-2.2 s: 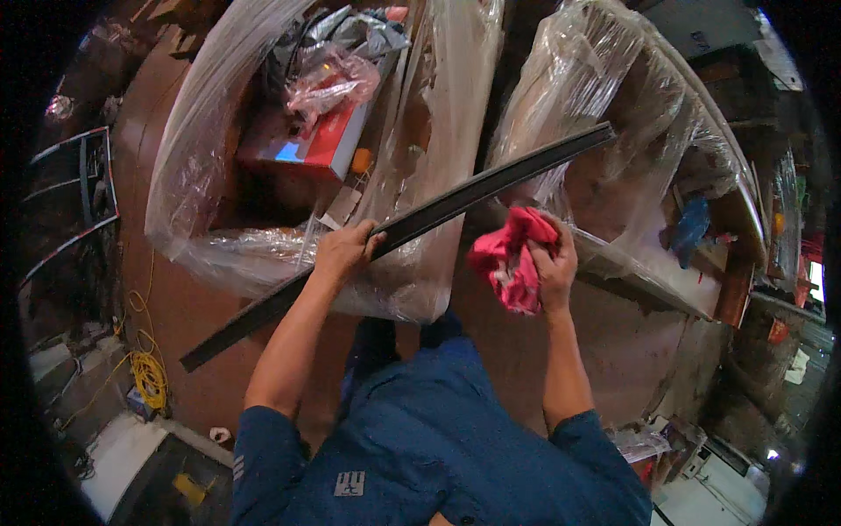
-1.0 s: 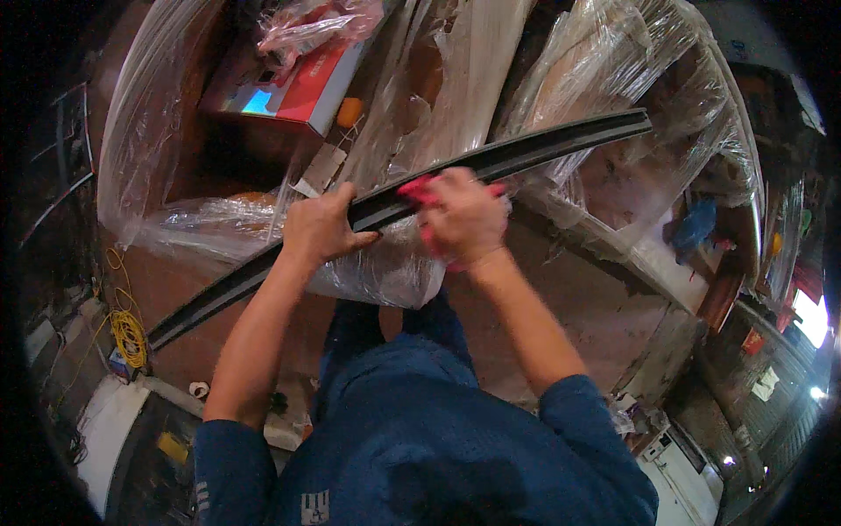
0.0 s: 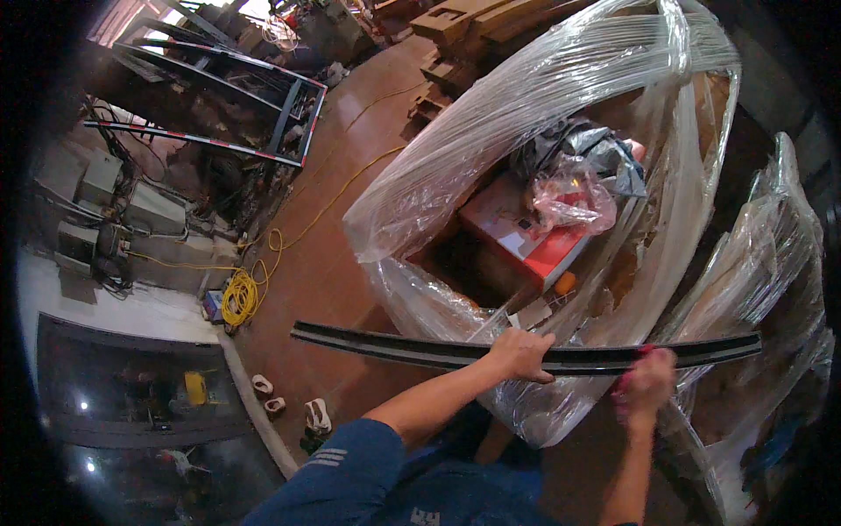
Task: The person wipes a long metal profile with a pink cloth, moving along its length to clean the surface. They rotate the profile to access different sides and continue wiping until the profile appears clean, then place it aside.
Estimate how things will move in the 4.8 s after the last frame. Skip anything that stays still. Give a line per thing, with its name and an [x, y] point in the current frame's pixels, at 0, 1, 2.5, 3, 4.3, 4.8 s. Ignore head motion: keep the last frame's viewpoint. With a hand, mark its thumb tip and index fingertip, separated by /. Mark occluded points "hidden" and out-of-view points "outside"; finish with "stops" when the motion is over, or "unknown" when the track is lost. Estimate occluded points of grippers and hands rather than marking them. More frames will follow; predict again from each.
long dark metal profile: [532, 359] [548, 358] [593, 364] [617, 363] [623, 358] [574, 364]
pink cloth: [631, 379] [634, 373] [699, 393] [706, 387] [728, 348] [689, 386]
left hand: [551, 380]/[544, 344] [539, 377]/[530, 345] [515, 377]/[520, 348] [503, 373]/[511, 344] [506, 375]/[510, 348] [527, 377]/[528, 345]
right hand: [638, 368]/[642, 364] [660, 349]/[662, 350] [728, 355]/[726, 359] [750, 348]/[747, 353] [742, 340]/[742, 345] [667, 352]/[669, 359]

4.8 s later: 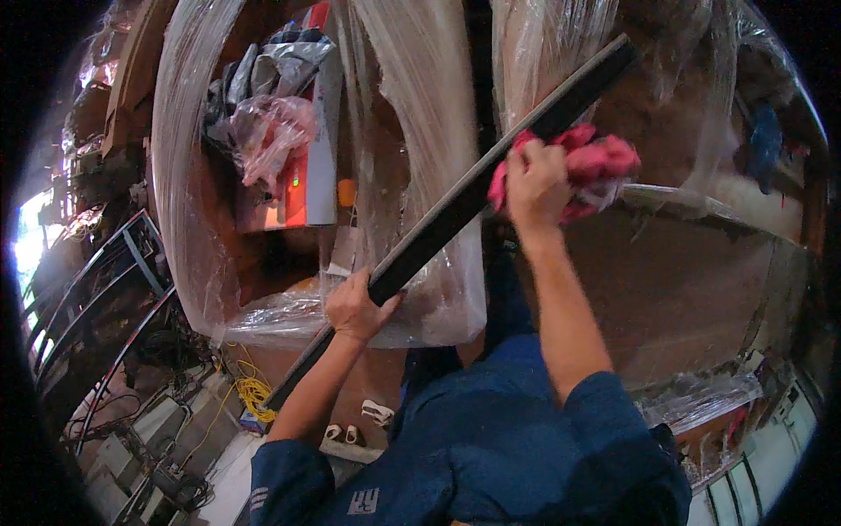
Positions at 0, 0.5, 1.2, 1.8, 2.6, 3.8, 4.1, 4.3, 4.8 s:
long dark metal profile: [414, 255] [403, 264] [358, 313] [161, 412] [118, 356] [75, 174] [74, 133] [81, 99] hidden
pink cloth: [578, 164] [485, 202] [392, 354] [173, 404] [110, 329] [73, 171] [73, 137] [83, 105] hidden
left hand: [397, 295]/[369, 272] [372, 261]/[391, 243] [372, 326]/[368, 287] [146, 421]/[148, 401] [122, 372]/[111, 349] [78, 179]/[79, 166] [76, 135]/[76, 125] [81, 105]/[82, 96] unknown
right hand: [512, 152]/[523, 157] [490, 174]/[500, 176] [332, 355]/[329, 344] [175, 413]/[168, 415] [123, 348]/[118, 352] [74, 179]/[73, 177] [74, 138]/[72, 136] [83, 110]/[82, 109] unknown

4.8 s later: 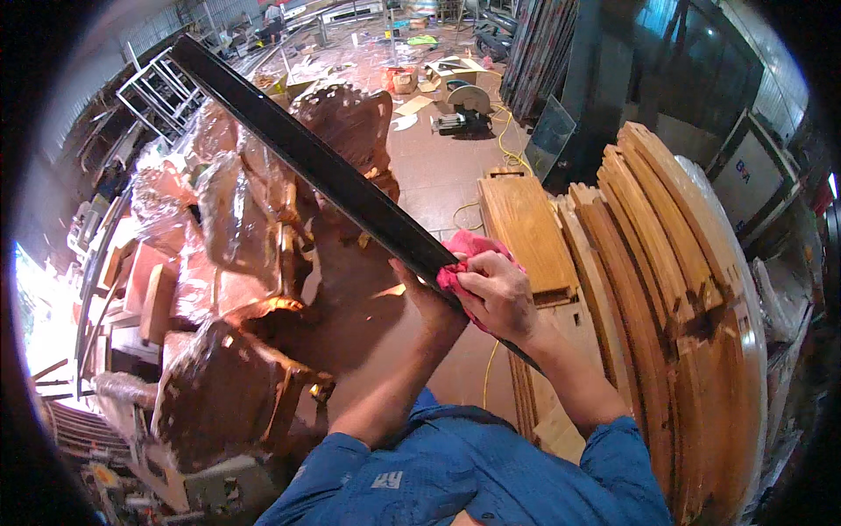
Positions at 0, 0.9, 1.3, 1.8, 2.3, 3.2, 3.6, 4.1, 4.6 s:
long dark metal profile: [423, 259] [448, 59] [409, 43] [366, 39] [335, 37] [326, 25] [325, 22] [327, 21] [320, 22]
pink cloth: [470, 259] [475, 76] [434, 51] [405, 36] [350, 31] [338, 22] [346, 17] [347, 16] [340, 17]
left hand: [386, 267]/[439, 251] [433, 62]/[461, 60] [400, 50]/[421, 41] [359, 44]/[375, 37] [328, 42]/[338, 36] [320, 28]/[329, 25] stops
right hand: [461, 290]/[465, 283] [472, 75]/[472, 72] [436, 48]/[437, 44] [404, 37]/[403, 36] [348, 34]/[348, 33] [335, 23]/[335, 22] [345, 19]/[345, 18] [346, 17]/[346, 17] [339, 17]/[338, 17]

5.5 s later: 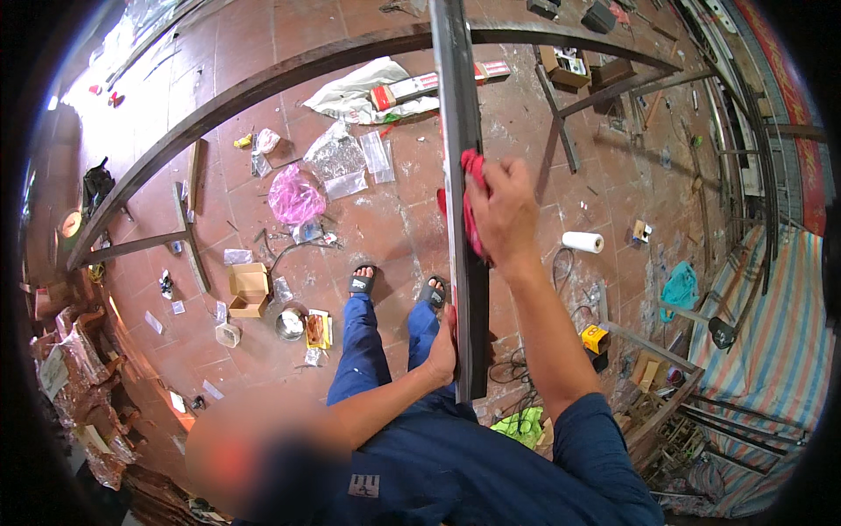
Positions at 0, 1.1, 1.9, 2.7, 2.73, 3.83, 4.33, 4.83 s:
long dark metal profile: [456, 85] [434, 84] [450, 132] [472, 150] [472, 147] [494, 137] [437, 117] [418, 138]
pink cloth: [470, 204] [494, 205] [527, 263] [546, 303] [551, 296] [595, 358] [514, 237] [451, 258]
left hand: [443, 305]/[489, 328] [449, 319]/[491, 330] [452, 274]/[509, 286] [457, 249]/[515, 269] [459, 247]/[515, 268] [472, 242]/[531, 254] [442, 287]/[461, 283] [443, 307]/[442, 291]
right hand: [472, 184]/[481, 174] [452, 127]/[459, 128] [491, 229]/[495, 227] [530, 327]/[530, 322] [533, 334]/[533, 328] [568, 339]/[573, 328] [473, 263]/[477, 259] [441, 230]/[445, 219]

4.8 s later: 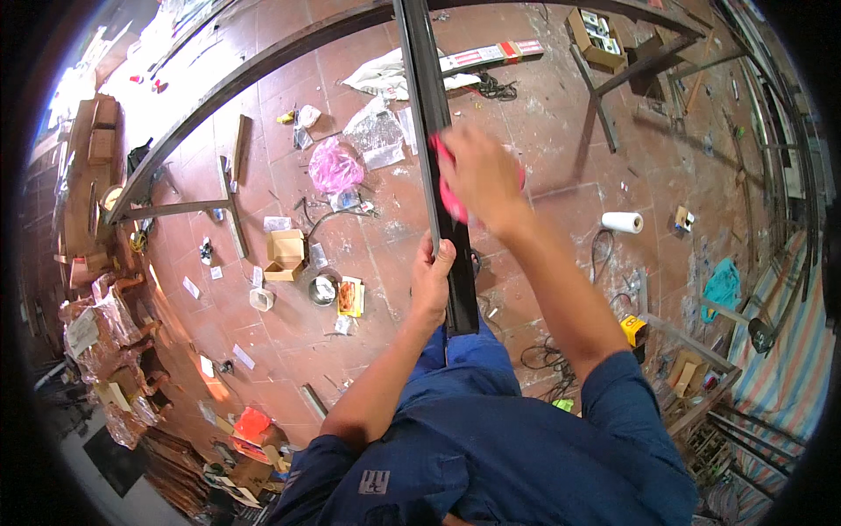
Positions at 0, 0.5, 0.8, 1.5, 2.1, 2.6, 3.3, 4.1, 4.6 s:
long dark metal profile: [423, 72] [401, 80] [411, 73] [401, 83] [426, 92] [445, 109] [446, 111] [458, 130] [485, 149]
pink cloth: [457, 184] [430, 217] [453, 212] [431, 74] [487, 283] [530, 372] [543, 345] [541, 354] [588, 379]
left hand: [450, 239]/[456, 231] [408, 247]/[452, 246] [426, 253]/[454, 255] [402, 277]/[424, 280] [454, 266]/[474, 283] [481, 266]/[513, 261] [476, 258]/[501, 255] [486, 268]/[499, 257] [504, 256]/[553, 254]
right hand: [446, 155]/[451, 146] [430, 191]/[434, 175] [438, 154]/[442, 139] [412, 39]/[418, 31] [477, 243]/[482, 231] [533, 348]/[536, 336] [519, 306]/[528, 286] [528, 328]/[537, 309] [589, 370]/[599, 360]

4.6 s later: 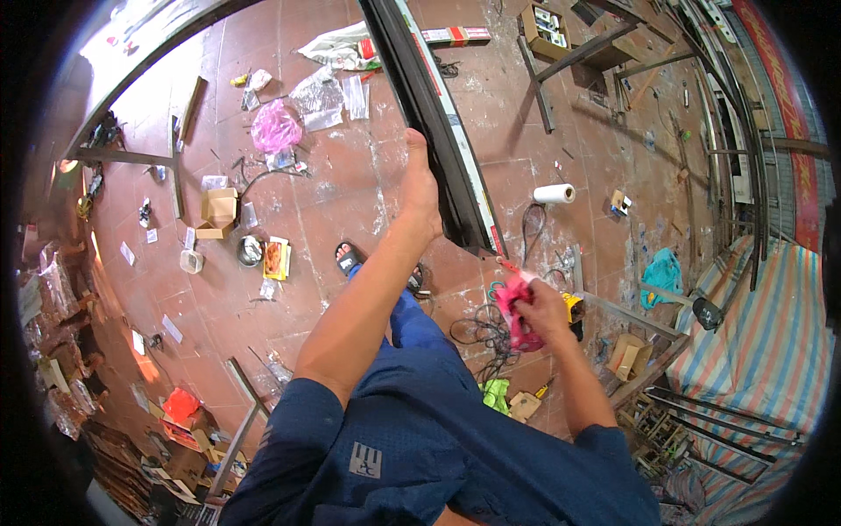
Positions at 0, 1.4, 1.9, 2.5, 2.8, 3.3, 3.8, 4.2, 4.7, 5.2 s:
long dark metal profile: [398, 39] [387, 45] [381, 43] [390, 50] [382, 60] [355, 40] [346, 36] [339, 25] outside outside
pink cloth: [518, 312] [474, 253] [454, 217] [537, 283] [479, 239] [420, 277] [399, 238] [359, 138] [320, 188] [372, 1]
left hand: [410, 129]/[463, 146] [403, 138]/[428, 166] [390, 150]/[416, 166] [389, 121]/[445, 135] [385, 135]/[433, 152] [360, 147]/[399, 165] [346, 156]/[381, 175] [314, 186]/[343, 208] [285, 185]/[310, 207] [282, 215]/[295, 236]
right hand: [517, 300]/[528, 291] [459, 228]/[471, 214] [438, 203]/[451, 191] [539, 253]/[548, 245] [475, 246]/[487, 228] [411, 262]/[410, 241] [381, 233]/[393, 219] [339, 88]/[356, 86] [308, 127]/[323, 126] outside

